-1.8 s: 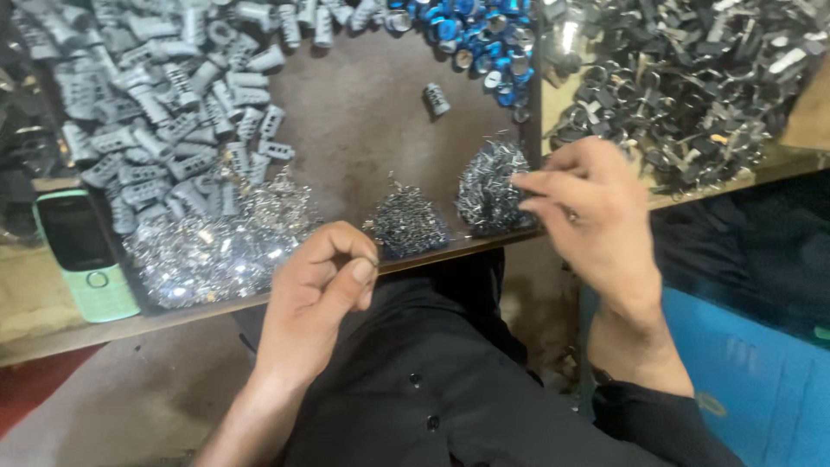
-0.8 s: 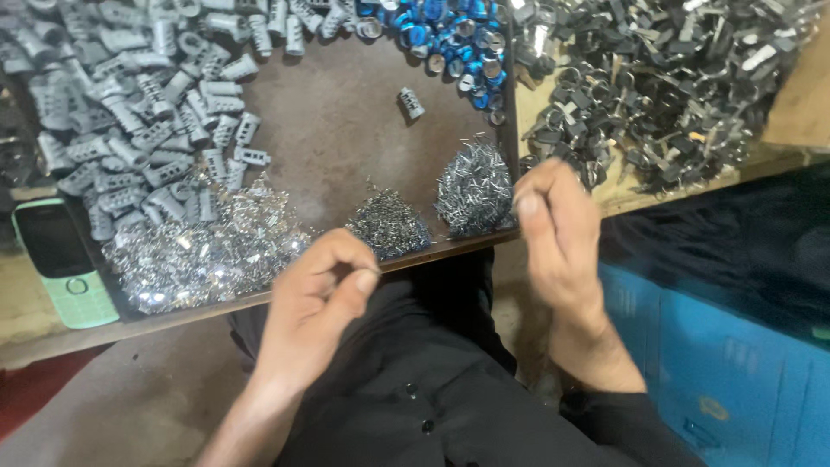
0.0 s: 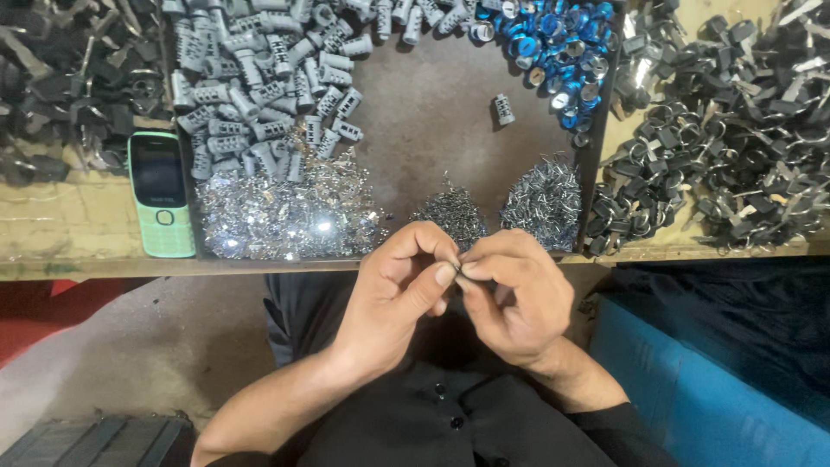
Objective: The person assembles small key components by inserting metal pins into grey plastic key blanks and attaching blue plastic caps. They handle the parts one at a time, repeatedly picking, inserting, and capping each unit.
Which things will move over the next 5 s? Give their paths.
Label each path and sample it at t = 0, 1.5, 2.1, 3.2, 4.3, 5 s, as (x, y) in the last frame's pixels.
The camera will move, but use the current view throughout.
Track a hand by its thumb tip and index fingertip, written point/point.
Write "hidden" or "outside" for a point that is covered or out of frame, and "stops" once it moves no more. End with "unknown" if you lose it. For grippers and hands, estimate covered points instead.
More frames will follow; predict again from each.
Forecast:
grey plastic lock cylinder: (503, 110) (503, 110) hidden (444, 265) hidden (421, 245)
small metal shutter piece: (459, 269) (444, 243) (408, 228) (433, 260) hidden hidden
left hand: (448, 268)/(448, 267) (434, 243)/(430, 243) (402, 228)/(398, 232) (435, 271)/(411, 265) (388, 230)/(385, 220) (419, 250)/(410, 243)
right hand: (460, 266)/(478, 264) (448, 250)/(460, 228) (470, 187)/(461, 157) (446, 257)/(448, 241) (491, 42)/(488, 31) (441, 255)/(431, 232)

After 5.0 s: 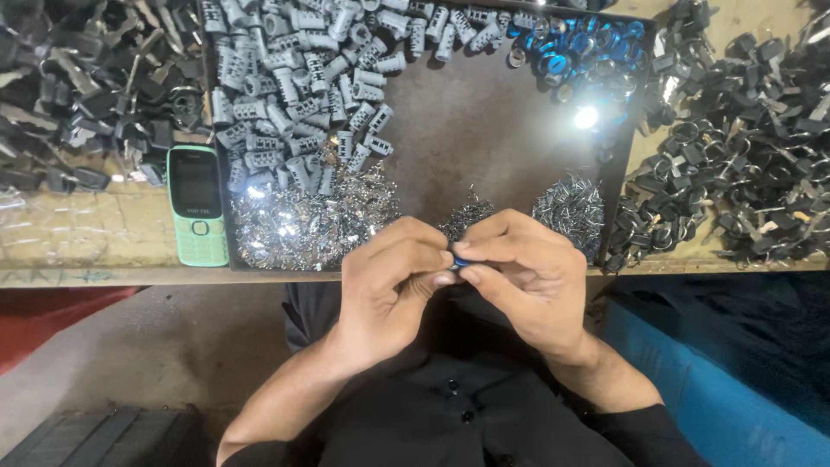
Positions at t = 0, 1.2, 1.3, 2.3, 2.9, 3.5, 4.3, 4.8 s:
grey plastic lock cylinder: (450, 261) (447, 241) (447, 243) (435, 260) (463, 251) (442, 107) stops
blue cap: (460, 262) (447, 243) (447, 242) (443, 260) (442, 190) (441, 123) stops
black-headed keys on a ring: hidden (653, 144) (660, 145) (474, 271) (503, 260) (445, 143) (451, 139) (451, 139)
small metal shutter piece: hidden hidden hidden hidden hidden (349, 232) (423, 303) (445, 305)
left hand: (452, 268)/(444, 263) (463, 247)/(459, 228) (464, 248)/(460, 230) (443, 263)/(452, 242) (448, 278)/(444, 239) (337, 235)/(331, 228) (419, 305)/(420, 299) (439, 307)/(430, 301)
right hand: (471, 272)/(463, 250) (652, 154)/(662, 119) (650, 138)/(660, 111) (477, 281)/(484, 263) (487, 256)/(501, 239) (410, 183)/(406, 174) (424, 303)/(426, 298) (442, 305)/(456, 285)

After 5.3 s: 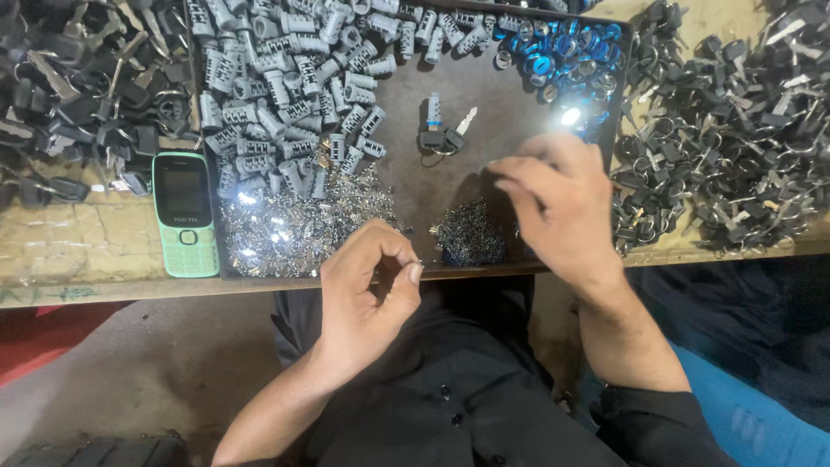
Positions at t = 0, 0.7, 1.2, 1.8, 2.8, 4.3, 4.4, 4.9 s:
small metal shutter piece: (419, 263) (419, 263) (462, 274) (464, 273) (466, 266) (472, 277) (471, 279) (494, 279)
left hand: (415, 267)/(403, 265) (415, 268)/(403, 269) (456, 270)/(452, 273) (459, 276)/(454, 278) (463, 267)/(459, 266) (470, 279)/(461, 277) (471, 280)/(462, 278) (484, 274)/(481, 276)
right hand: (504, 185)/(497, 169) (496, 163)/(498, 153) (471, 273)/(477, 263) (473, 275)/(480, 265) (596, 228)/(599, 212) (611, 216)/(605, 218) (619, 207)/(615, 220) (495, 286)/(514, 280)

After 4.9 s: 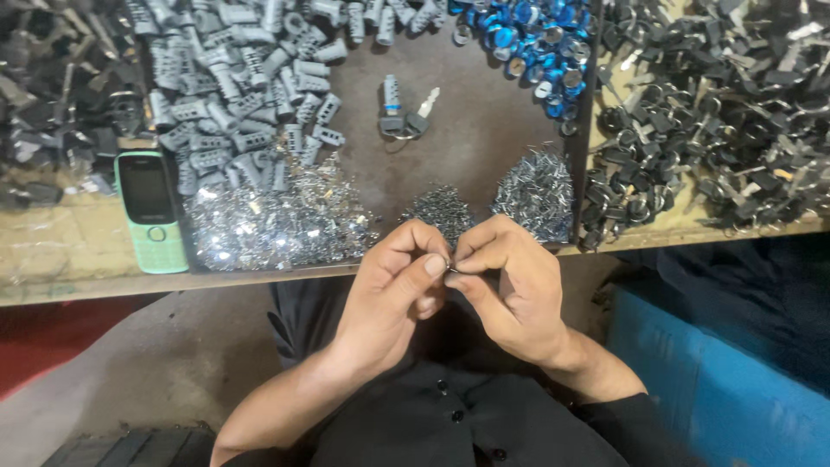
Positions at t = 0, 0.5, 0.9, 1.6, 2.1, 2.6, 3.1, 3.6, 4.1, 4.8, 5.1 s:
grey plastic lock cylinder: hidden hidden hidden hidden (348, 197) (405, 242) (406, 257) (403, 248) (397, 247) (388, 247) (395, 261)
small metal shutter piece: (449, 265) (435, 262) (427, 263) (369, 257) (343, 242) (386, 246) (398, 255) hidden hidden hidden hidden
left hand: (438, 260)/(438, 262) (423, 259)/(423, 259) (421, 261)/(417, 260) (362, 256)/(360, 259) (334, 240)/(337, 244) (378, 244)/(376, 250) (401, 256)/(380, 261) (396, 260)/(392, 246) (365, 239)/(364, 235) (391, 258)/(383, 251) (399, 269)/(385, 263)
right hand: (449, 272)/(467, 265) (433, 268)/(449, 264) (425, 272)/(440, 264) (390, 159)/(391, 133) (369, 192)/(341, 170) (418, 232)/(403, 216) (426, 246)/(397, 225) (413, 255)/(407, 226) (451, 78)/(444, 41) (420, 254)/(398, 225) (416, 265)/(410, 245)

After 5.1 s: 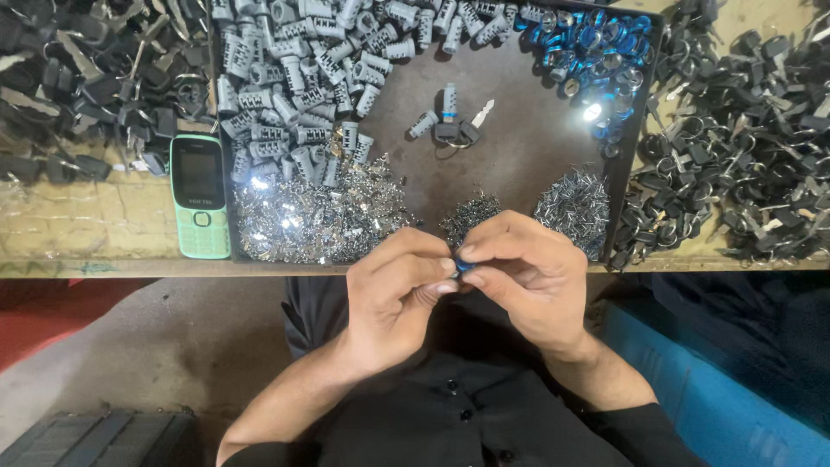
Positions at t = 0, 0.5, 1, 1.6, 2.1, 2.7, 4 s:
grey plastic lock cylinder: (450, 100) (450, 100) (450, 140) hidden hidden hidden hidden
grey plastic lock cylinder: (453, 267) (425, 253) (398, 239) hidden hidden (450, 282) hidden
blue cap: (447, 115) (447, 115) (456, 148) hidden hidden hidden hidden
blue cap: (463, 265) (434, 252) (404, 239) hidden hidden (458, 289) hidden
black-headed keys on a ring: (458, 132) (458, 132) (495, 177) (495, 279) (461, 264) (499, 268) hidden
left hand: (456, 276)/(445, 269) (456, 270)/(460, 257) (402, 249)/(409, 230) (430, 307)/(459, 273) (450, 281)/(449, 256) (444, 287)/(463, 283) (405, 257)/(396, 223)
right hand: (471, 273)/(469, 253) (435, 269)/(448, 240) (470, 175)/(469, 145) (476, 288)/(490, 251) (462, 276)/(442, 229) (442, 318)/(468, 268) (595, 179)/(577, 154)

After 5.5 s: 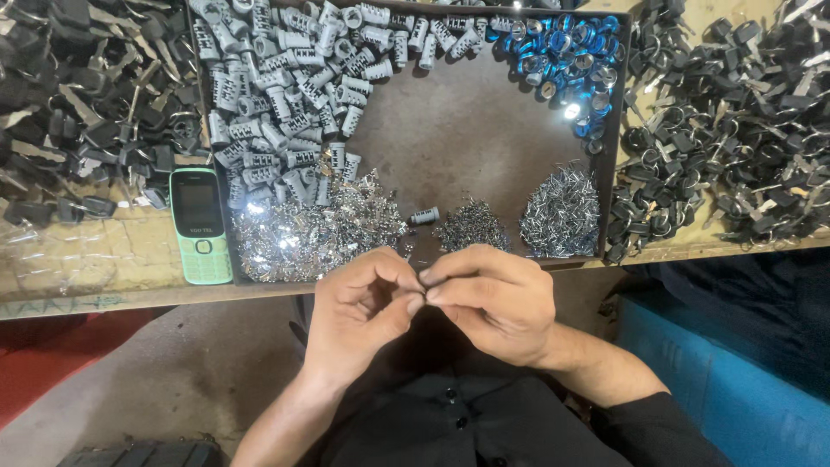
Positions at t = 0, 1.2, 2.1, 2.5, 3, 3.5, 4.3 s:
small metal shutter piece: (424, 293) hidden (424, 289) (414, 267) (450, 274) (468, 276) (472, 273)
left hand: (420, 303)/(414, 293) (328, 280)/(322, 274) (418, 294)/(410, 292) (404, 277)/(399, 278) (444, 278)/(440, 278) (459, 276)/(454, 277) (461, 274)/(457, 273)
right hand: (429, 294)/(435, 286) (415, 262)/(407, 235) (462, 247)/(467, 214) (486, 186)/(485, 172) (488, 262)/(482, 261) (485, 277)/(477, 273) (484, 274)/(477, 275)

